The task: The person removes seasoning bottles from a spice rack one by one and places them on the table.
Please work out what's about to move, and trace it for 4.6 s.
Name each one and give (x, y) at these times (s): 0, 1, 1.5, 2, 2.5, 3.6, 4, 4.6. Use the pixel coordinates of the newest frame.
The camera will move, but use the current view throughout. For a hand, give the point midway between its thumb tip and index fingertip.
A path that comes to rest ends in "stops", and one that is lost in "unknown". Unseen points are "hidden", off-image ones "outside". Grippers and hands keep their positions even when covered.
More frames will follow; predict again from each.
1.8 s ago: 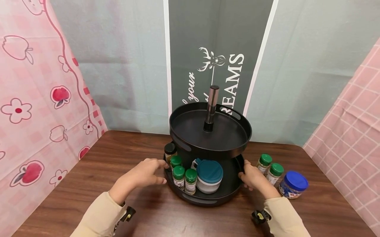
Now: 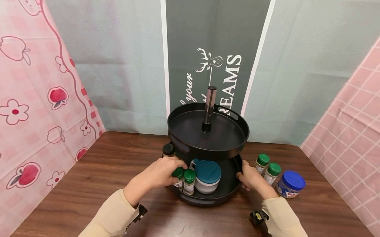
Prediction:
green-capped seasoning bottle: (178, 178) (177, 175) (176, 171) (174, 170) (167, 170) (150, 166) (145, 167) (137, 166)
left hand: (185, 177) (183, 172) (181, 167) (180, 165) (173, 164) (155, 161) (150, 161) (140, 160)

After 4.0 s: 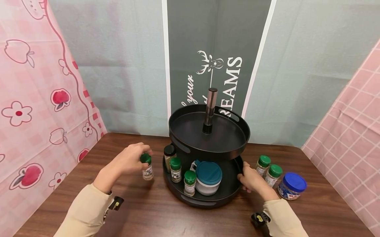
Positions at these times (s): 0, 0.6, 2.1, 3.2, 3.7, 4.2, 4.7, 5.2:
green-capped seasoning bottle: (147, 167) (139, 167) (136, 167) (136, 162) stops
left hand: (151, 162) (141, 161) (142, 161) (163, 157) (170, 154) (176, 153) stops

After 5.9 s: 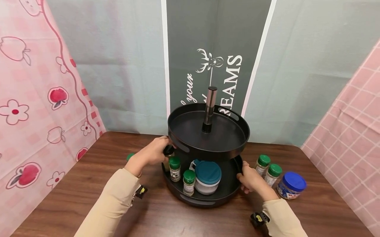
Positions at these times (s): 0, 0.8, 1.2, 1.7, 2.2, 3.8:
black-capped seasoning bottle: (168, 155) (162, 148) (158, 149) (153, 150) (150, 155) (149, 161)
left hand: (175, 154) (165, 145) (161, 146) (156, 147) (154, 151) (153, 157)

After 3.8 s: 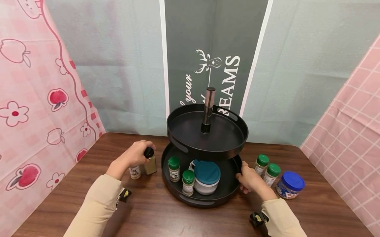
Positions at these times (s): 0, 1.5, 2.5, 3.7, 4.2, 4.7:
black-capped seasoning bottle: (150, 161) (148, 152) stops
left hand: (153, 157) (155, 153) (171, 160) (182, 165) stops

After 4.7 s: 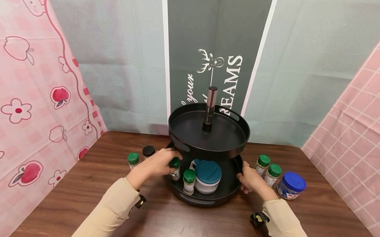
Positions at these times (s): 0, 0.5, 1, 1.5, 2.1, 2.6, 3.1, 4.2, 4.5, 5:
green-capped seasoning bottle: (175, 169) (171, 164) (169, 164) (167, 162) (162, 160) (157, 162) (153, 167) (150, 174) stops
left hand: (182, 166) (176, 160) (174, 160) (170, 158) (164, 159) (158, 160) (156, 164) (154, 171) stops

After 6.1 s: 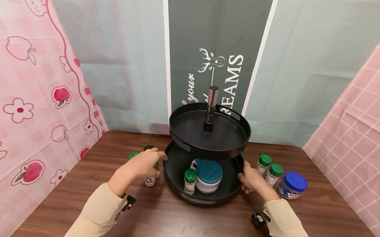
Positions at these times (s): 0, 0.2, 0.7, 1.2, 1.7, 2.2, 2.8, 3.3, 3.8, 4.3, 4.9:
green-capped seasoning bottle: (190, 181) (190, 181) (190, 181) (190, 181) (191, 182) (191, 182) (186, 175) (183, 174) (174, 173) (163, 174) (148, 178)
left hand: (166, 169) (170, 170) (182, 173) (192, 178) (201, 180) (201, 180) (194, 172) (189, 170) (179, 168) (167, 170) (151, 174)

